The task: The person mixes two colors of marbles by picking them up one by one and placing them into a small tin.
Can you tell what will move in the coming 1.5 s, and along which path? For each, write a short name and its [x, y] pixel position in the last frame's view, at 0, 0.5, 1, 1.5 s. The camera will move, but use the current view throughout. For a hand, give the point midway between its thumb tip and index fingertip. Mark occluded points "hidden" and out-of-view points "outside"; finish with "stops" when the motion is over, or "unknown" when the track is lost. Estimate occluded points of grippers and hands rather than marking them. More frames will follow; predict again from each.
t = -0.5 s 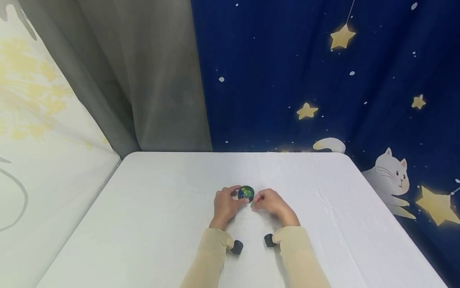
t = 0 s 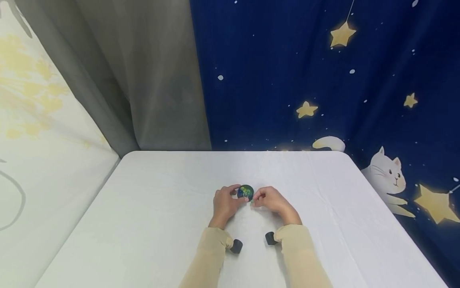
small green glass marble: [252, 202] [252, 195] [251, 185] [251, 182]
right hand: [250, 203] [249, 197] [247, 187] [246, 183]

